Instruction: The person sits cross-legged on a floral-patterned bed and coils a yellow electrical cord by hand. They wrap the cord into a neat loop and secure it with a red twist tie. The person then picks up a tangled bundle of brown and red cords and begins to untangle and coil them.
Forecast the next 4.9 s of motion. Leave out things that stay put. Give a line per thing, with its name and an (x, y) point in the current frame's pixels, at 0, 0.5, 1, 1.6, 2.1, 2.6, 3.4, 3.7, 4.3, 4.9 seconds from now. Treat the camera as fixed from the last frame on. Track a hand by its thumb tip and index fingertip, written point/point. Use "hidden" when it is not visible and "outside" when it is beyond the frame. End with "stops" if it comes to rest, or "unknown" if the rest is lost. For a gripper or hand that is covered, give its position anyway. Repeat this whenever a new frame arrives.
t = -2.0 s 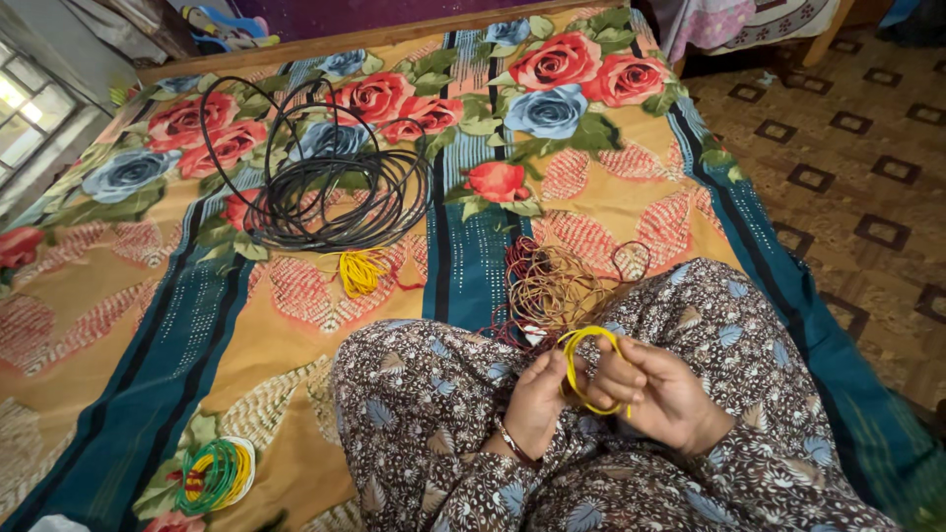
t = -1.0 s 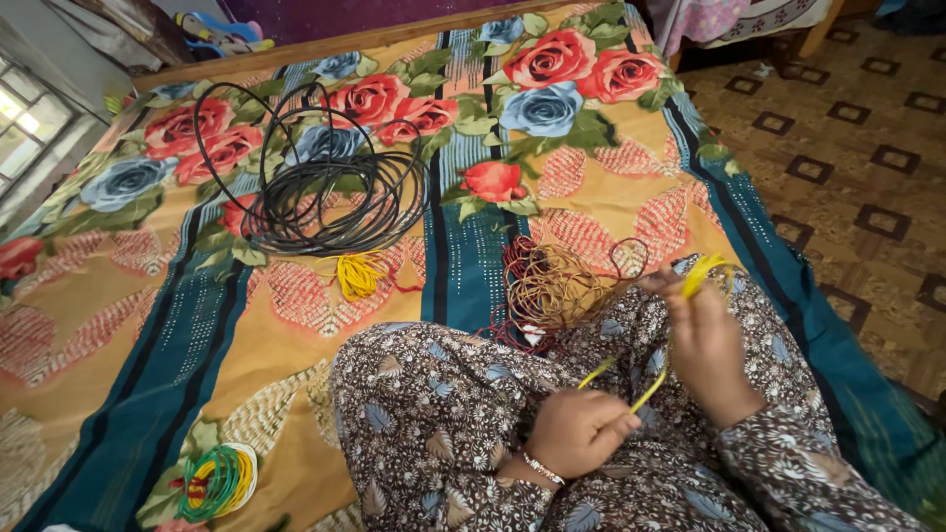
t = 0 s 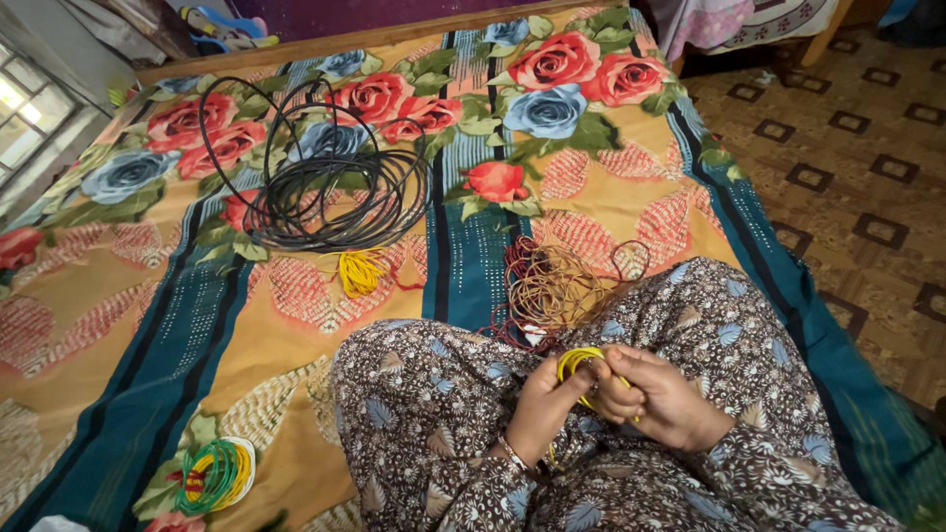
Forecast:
yellow cord coil: (585, 372) (587, 377) (603, 391) (592, 388) (591, 390) (585, 379) (608, 370) (611, 375) (603, 363) (569, 337)
left hand: (585, 369)/(593, 364) (551, 352)/(565, 369) (575, 364)/(589, 383) (563, 359)/(572, 375) (546, 353)/(570, 378) (536, 345)/(570, 358) (575, 371)/(589, 356) (582, 377)/(595, 368) (570, 365)/(579, 364) (543, 352)/(552, 348)
right hand: (615, 349)/(607, 377) (596, 352)/(589, 355) (595, 374)/(583, 371) (612, 349)/(599, 371) (612, 351)/(603, 371) (618, 348)/(608, 364) (624, 336)/(618, 354) (631, 337)/(626, 352) (670, 309)/(601, 336) (615, 353)/(607, 355)

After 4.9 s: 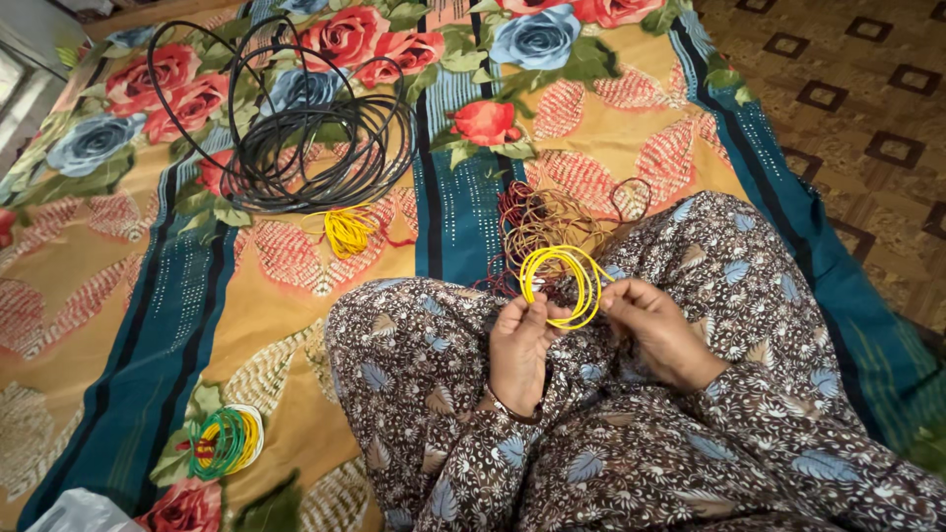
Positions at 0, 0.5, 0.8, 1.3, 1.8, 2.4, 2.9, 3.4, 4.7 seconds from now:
yellow cord coil: (562, 287) (581, 296) (590, 295) (579, 304) (568, 319) (569, 321) (570, 327) stops
left hand: (536, 305)/(545, 299) (559, 315)/(569, 313) (572, 314)/(582, 315) (561, 332)/(580, 311) (568, 310)/(568, 313) (554, 307)/(558, 313) (558, 311)/(563, 318) (560, 311)/(564, 314) (567, 313)/(573, 314)
right hand: (610, 300)/(602, 302) (612, 295)/(586, 290) (613, 296)/(596, 300) (602, 309)/(590, 311) (588, 324)/(582, 331) (587, 325)/(578, 325) (600, 308)/(580, 321) (608, 302)/(596, 306) (586, 328)/(592, 299)

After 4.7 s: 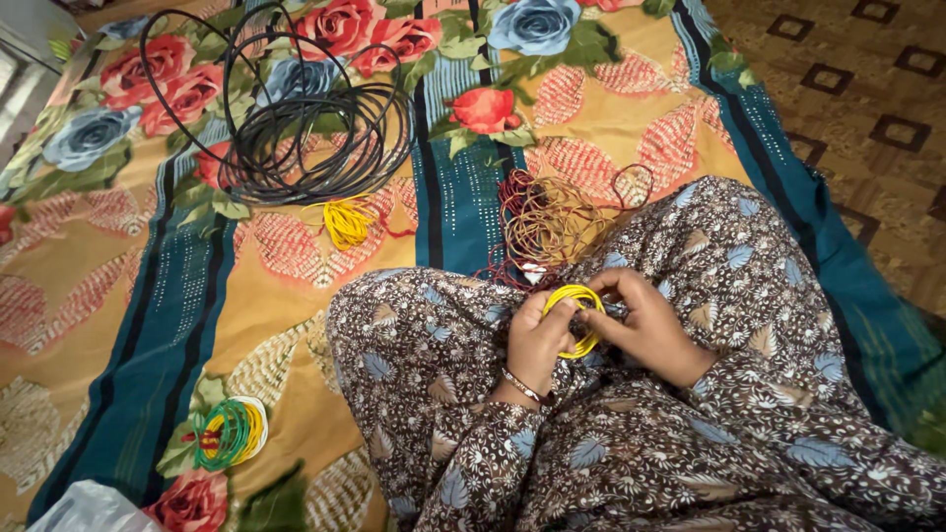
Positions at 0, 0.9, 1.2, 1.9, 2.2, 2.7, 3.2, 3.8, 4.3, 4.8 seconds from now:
yellow cord coil: (573, 318) (577, 312) (579, 312) (580, 311) (581, 311) (587, 332) (591, 347) (591, 329) (590, 329) (576, 313)
left hand: (568, 301)/(574, 302) (546, 291)/(564, 297) (552, 291)/(567, 297) (567, 297)/(568, 300) (563, 295)/(564, 298) (564, 298)/(577, 314) (569, 301)/(584, 312) (577, 305)/(578, 308) (566, 296)/(573, 308) (538, 286)/(555, 303)
right hand: (587, 316)/(593, 287) (605, 303)/(610, 296) (603, 300)/(608, 289) (600, 303)/(595, 289) (601, 297)/(592, 284) (592, 308)/(591, 297) (583, 316)/(589, 302) (592, 304)/(581, 307) (589, 301)/(585, 312) (594, 297)/(585, 314)

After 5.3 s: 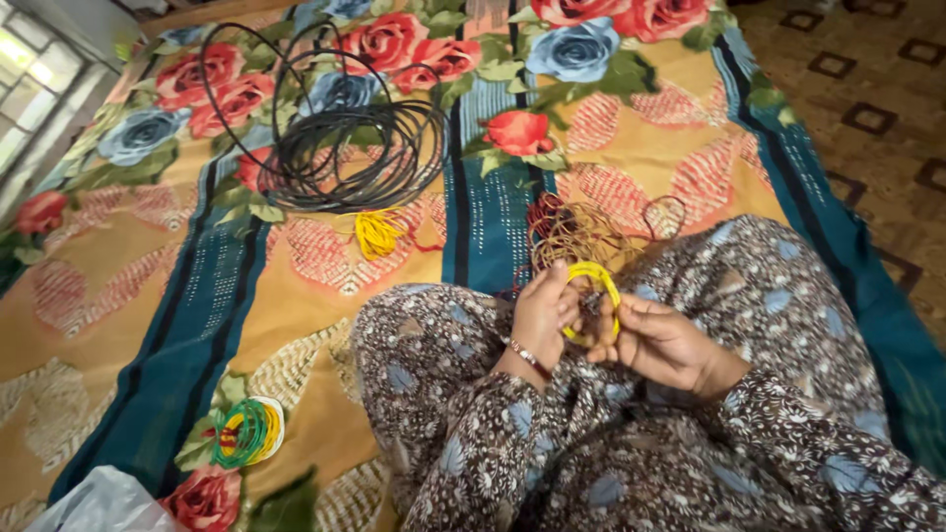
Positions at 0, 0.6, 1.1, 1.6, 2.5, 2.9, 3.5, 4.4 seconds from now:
yellow cord coil: (591, 301) (587, 225) (584, 246) (584, 239) (648, 272) (655, 277) (645, 284) (627, 297)
small yellow cord bundle: (375, 232) (375, 232) (395, 226) (414, 212) (597, 308) (598, 314) (605, 318) (616, 328)
red tie: (414, 238) (414, 238) (424, 232) (431, 228) (596, 290) (599, 296) (605, 299) hidden
left hand: (560, 262)/(572, 280) (401, 178)/(393, 182) (377, 207)/(363, 212) (408, 209)/(391, 202) (606, 327)/(587, 285) (606, 341)/(594, 295) (618, 351)/(599, 313) (611, 294)/(599, 297)
right hand: (623, 307)/(604, 311) (606, 226)/(594, 234) (598, 253)/(588, 262) (596, 246)/(586, 259) (640, 289)/(625, 291) (643, 299)/(630, 299) (633, 307)/(620, 309) (637, 323)/(611, 305)

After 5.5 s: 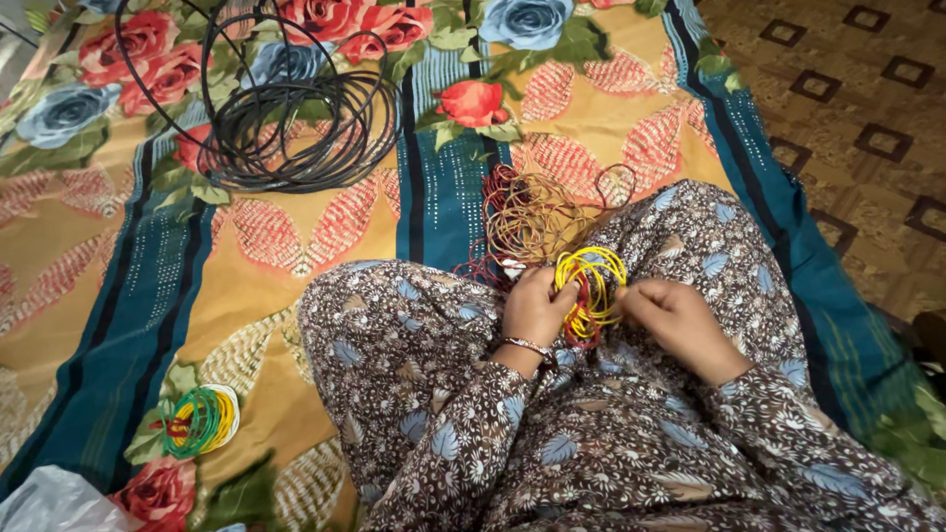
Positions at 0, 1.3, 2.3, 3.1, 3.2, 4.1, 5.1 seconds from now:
yellow cord coil: (591, 281) (596, 276) (611, 316) (591, 304) (590, 305) (578, 303) (581, 307)
small yellow cord bundle: (585, 307) (585, 305) (602, 322) (586, 313) (586, 314) (574, 315) (576, 316)
red tie: (582, 318) (609, 329) (562, 259) (526, 292) (528, 292) (527, 283) (568, 288)
left hand: (575, 286)/(560, 284) (591, 290)/(557, 259) (588, 290)/(584, 291) (563, 280)/(560, 281) (563, 282)/(560, 281) (565, 282)/(558, 281) (565, 299)/(563, 291)
right hand: (621, 298)/(617, 312) (605, 301)/(598, 300) (593, 253)/(577, 248) (594, 276)/(587, 262) (590, 297)/(587, 271) (573, 294)/(573, 281) (580, 289)/(578, 284)

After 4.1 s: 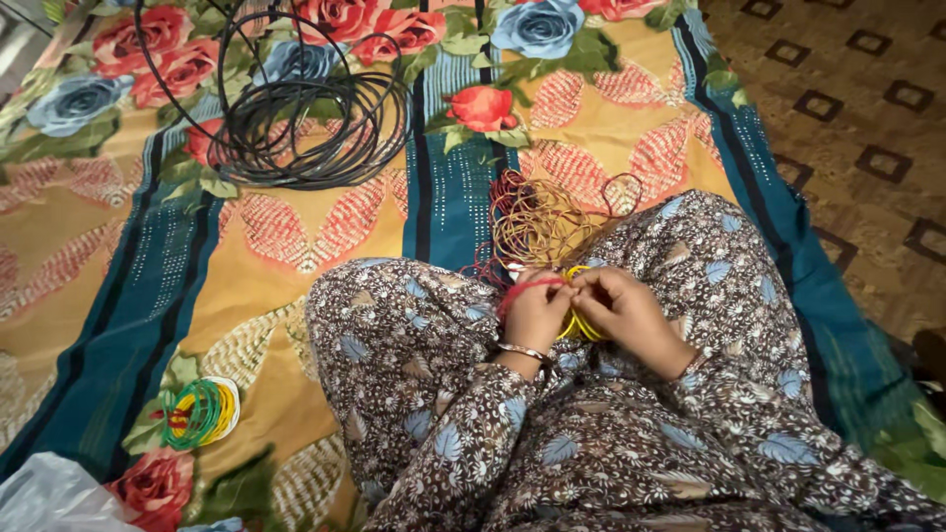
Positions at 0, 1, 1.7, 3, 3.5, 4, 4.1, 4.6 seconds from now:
yellow cord coil: (582, 307) (585, 311) (579, 312) (600, 317) (594, 313) (592, 307) (590, 307) (569, 302)
red tie: (532, 287) (573, 292) (574, 292) (597, 280) (601, 284) (602, 275) (601, 269) (584, 296)
left hand: (570, 286)/(563, 285) (570, 303)/(568, 295) (564, 292)/(557, 292) (588, 296)/(582, 285) (601, 307)/(597, 306) (592, 300)/(584, 290) (593, 302)/(589, 296) (568, 295)/(579, 299)
right hand: (577, 298)/(578, 285) (585, 294)/(583, 288) (584, 297)/(583, 291) (597, 292)/(587, 301) (600, 284)/(593, 286) (590, 281)/(586, 286) (594, 277)/(589, 274) (587, 314)/(588, 295)

